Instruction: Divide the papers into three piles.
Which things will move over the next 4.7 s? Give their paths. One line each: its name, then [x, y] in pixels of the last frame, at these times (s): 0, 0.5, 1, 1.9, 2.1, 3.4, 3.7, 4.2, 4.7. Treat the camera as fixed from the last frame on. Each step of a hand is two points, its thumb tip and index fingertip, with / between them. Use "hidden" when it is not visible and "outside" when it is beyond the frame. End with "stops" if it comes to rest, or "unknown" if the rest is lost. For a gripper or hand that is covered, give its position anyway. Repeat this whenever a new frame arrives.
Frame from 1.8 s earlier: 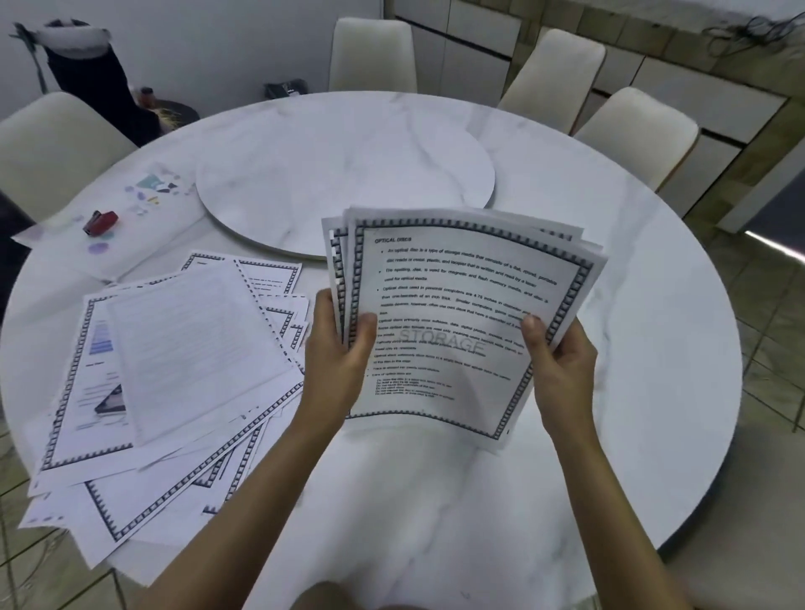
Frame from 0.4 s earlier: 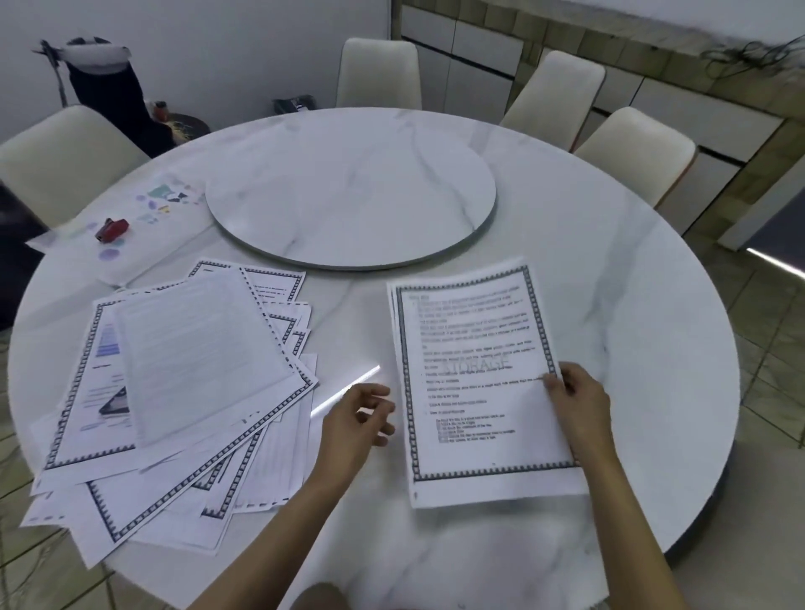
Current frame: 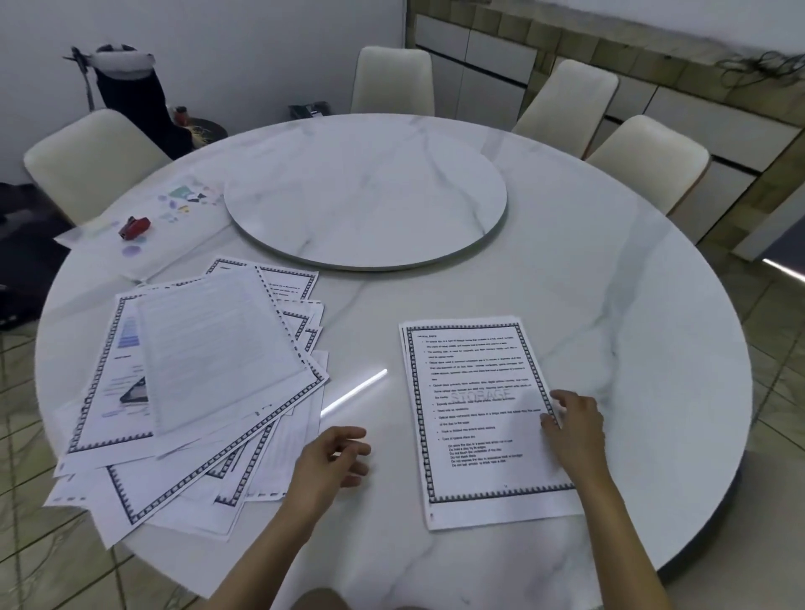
bordered sheet with bulleted text: [216, 350] [216, 350] [216, 350] [199, 351] [199, 351] [189, 348] [194, 351] [217, 332] [209, 331]
sheet with hard disk picture: [123, 377] [123, 377] [123, 377] [104, 373] [102, 369] [75, 364] [62, 358] [43, 334] [17, 326]
left hand: [350, 446]/[364, 437] [242, 475]/[255, 462] [129, 417]/[138, 405] [95, 361]/[106, 353] [100, 369]/[113, 359] [108, 372]/[121, 361] [108, 369]/[121, 360] [133, 337]/[145, 330] [133, 347]/[147, 337]
right hand: [545, 419]/[552, 396] [443, 397]/[434, 387] [331, 382]/[328, 369] [277, 361]/[311, 343] [277, 360]/[309, 343] [283, 341]/[289, 327] [279, 346]/[295, 348] [293, 333]/[301, 327] [284, 328]/[287, 328]

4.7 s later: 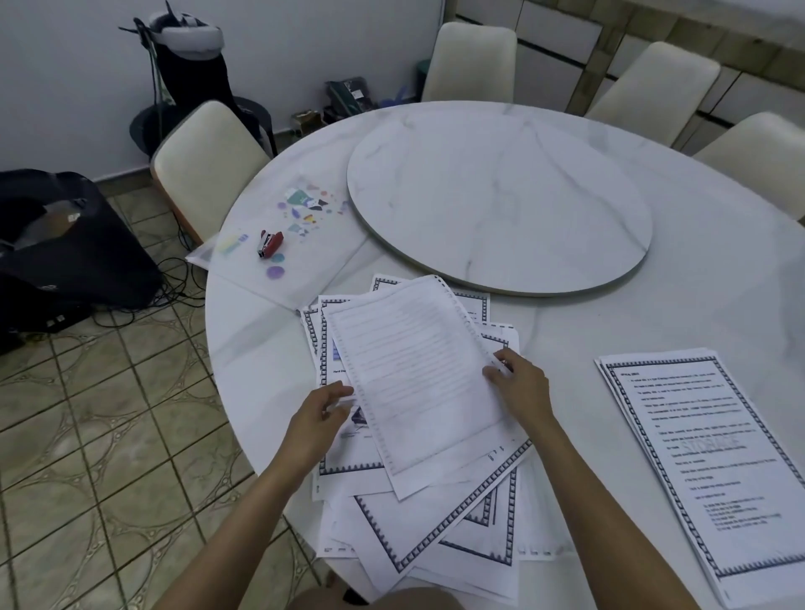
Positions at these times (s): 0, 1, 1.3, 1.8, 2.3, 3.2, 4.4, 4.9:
bordered sheet with bulleted text: [419, 377] [416, 379] [412, 387] [400, 391] [392, 397] [358, 385] [499, 393] [537, 394]
sheet with hard disk picture: [352, 425] [331, 444] [331, 444] [331, 444] [331, 444] [331, 444] [380, 393] [392, 394]
left hand: [345, 400]/[352, 385] [346, 407]/[352, 388] [349, 402]/[353, 378] [340, 384]/[323, 362] [318, 377]/[312, 368] [336, 333]/[338, 338] [334, 379]/[319, 365] [337, 394]/[326, 378]
right hand: [487, 370]/[490, 369] [490, 353]/[483, 348] [475, 356]/[473, 340] [480, 364]/[473, 350] [458, 383]/[466, 361] [359, 376]/[378, 340] [561, 378]/[551, 375] [600, 386]/[592, 391]

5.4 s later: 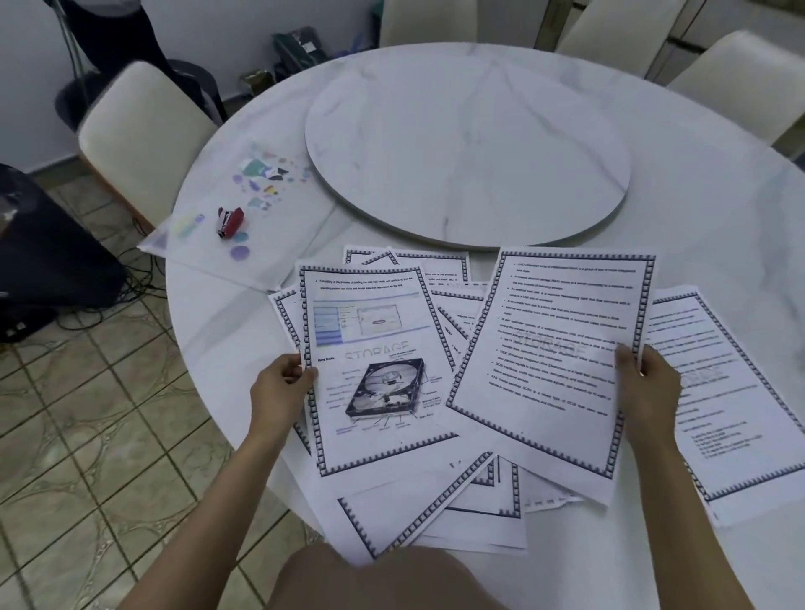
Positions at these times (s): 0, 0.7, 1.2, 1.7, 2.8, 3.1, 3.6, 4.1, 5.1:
bordered sheet with bulleted text: [560, 362] [601, 357] [584, 389] [630, 382] [633, 418] stops
sheet with hard disk picture: [377, 367] [334, 352] [277, 346] [287, 349] [297, 358] [300, 370] [298, 370] stops
half-filled flash memory text sheet: [409, 491] [409, 491] [409, 491] [409, 491] [409, 491] [421, 429] [415, 427] [455, 414] [551, 365]
left hand: [312, 366]/[306, 361] [251, 345]/[258, 337] [197, 353]/[206, 345] [202, 355]/[211, 348] [214, 368]/[219, 364] [219, 372]/[224, 369] [215, 371]/[221, 366] [214, 376]/[219, 365] [211, 361]/[218, 355]
right hand: [621, 345]/[610, 356] [669, 341]/[658, 370] [642, 372]/[646, 395] [687, 373]/[684, 392] [532, 398]/[539, 387] [507, 408]/[533, 384] [523, 378]/[502, 366] [523, 384]/[520, 367] [615, 306]/[609, 302]

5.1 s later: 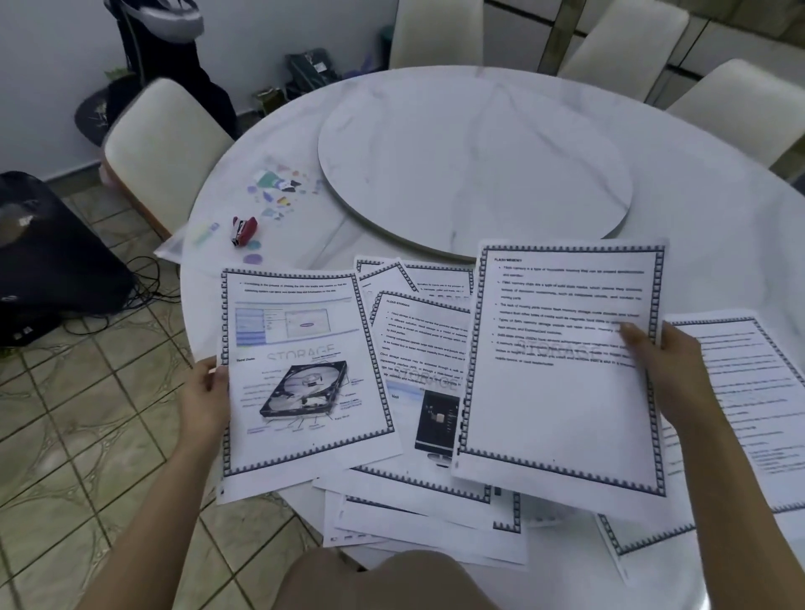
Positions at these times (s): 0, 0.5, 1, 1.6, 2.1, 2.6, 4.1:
sheet with hard disk picture: [304, 371] [321, 351] [401, 525] [590, 352] [765, 380] [678, 390] hidden
half-filled flash memory text sheet: [563, 365] [459, 340] [408, 403] [490, 339] [666, 394] [586, 408] [626, 412]
sheet with monitor picture: [425, 390] [425, 390] [425, 390] [425, 390] [528, 457] [520, 523] [311, 387]
left hand: [223, 364]/[229, 359] [281, 339]/[293, 334] [353, 373]/[354, 387] [398, 329]/[410, 327] [438, 402]/[433, 387] [484, 407]/[464, 392] [242, 389]/[246, 390]
right hand: [619, 317]/[614, 313] [522, 297]/[517, 292] [457, 363]/[457, 359] [568, 348]/[558, 345] [743, 405]/[733, 403] [662, 416]/[651, 416] [672, 423]/[721, 389]

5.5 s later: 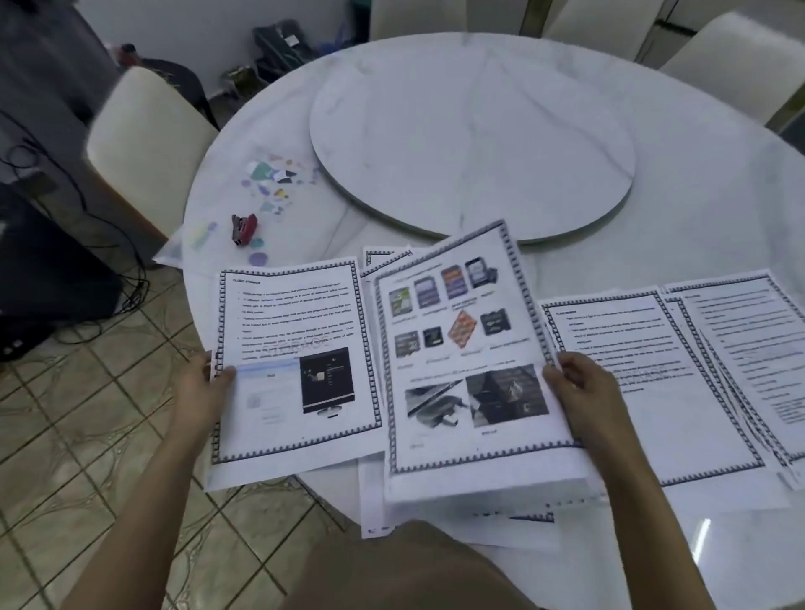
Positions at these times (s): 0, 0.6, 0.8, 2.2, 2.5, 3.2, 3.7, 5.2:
sheet with monitor picture: [298, 365] [252, 392] [263, 482] [115, 360] [137, 317] [113, 316] [114, 320] hidden
sheet with memory card pictures: [468, 358] [327, 315] [290, 350] [236, 393] [232, 347] [203, 360] [212, 362] hidden
bordered sheet with dense text: [364, 334] [364, 334] [364, 334] [433, 357] [430, 347] [457, 295] [454, 373] [471, 370]
left hand: [227, 368]/[224, 353] [233, 371]/[243, 365] [226, 362]/[240, 366] [162, 428]/[164, 414] [157, 372]/[163, 363] [134, 380]/[146, 374] [141, 384]/[152, 376] unknown
right hand: [546, 364]/[540, 358] [418, 312]/[413, 311] [369, 340]/[367, 341] [513, 300]/[520, 282] [519, 276]/[517, 272] [557, 251]/[562, 248] [562, 307]/[563, 301] [575, 342]/[571, 338]

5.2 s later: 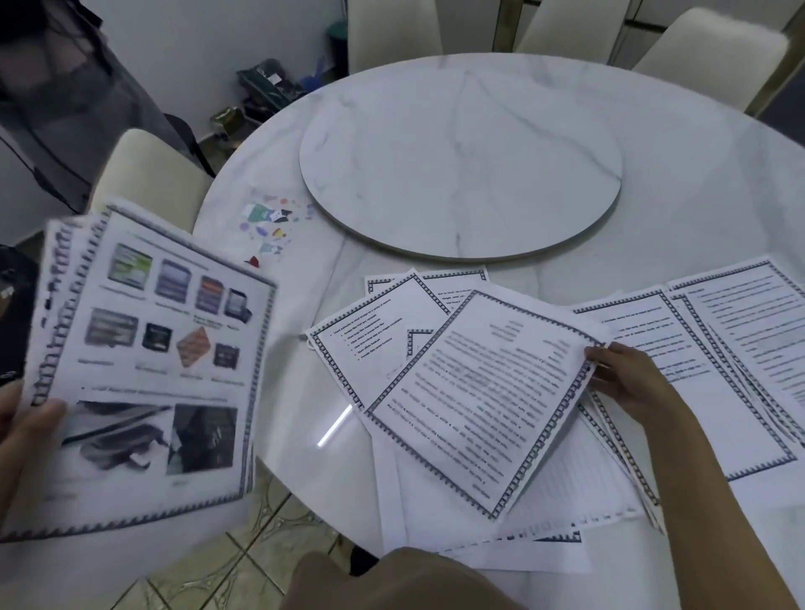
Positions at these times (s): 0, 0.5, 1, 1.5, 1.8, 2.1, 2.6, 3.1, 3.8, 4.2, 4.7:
sheet with monitor picture: hidden [225, 459] [249, 465] [261, 506] [269, 509] [273, 510] [272, 512] stops
sheet with memory card pictures: hidden [208, 357] [269, 333] [273, 379] [274, 381] stops
bordered sheet with dense text: [484, 390] [544, 371] [627, 345] stops
bordered sheet with text paragraphs: [553, 491] [553, 491] [553, 491] [489, 457] [492, 457] [492, 457] [493, 458] [493, 459] [493, 474] [481, 399] [459, 312]

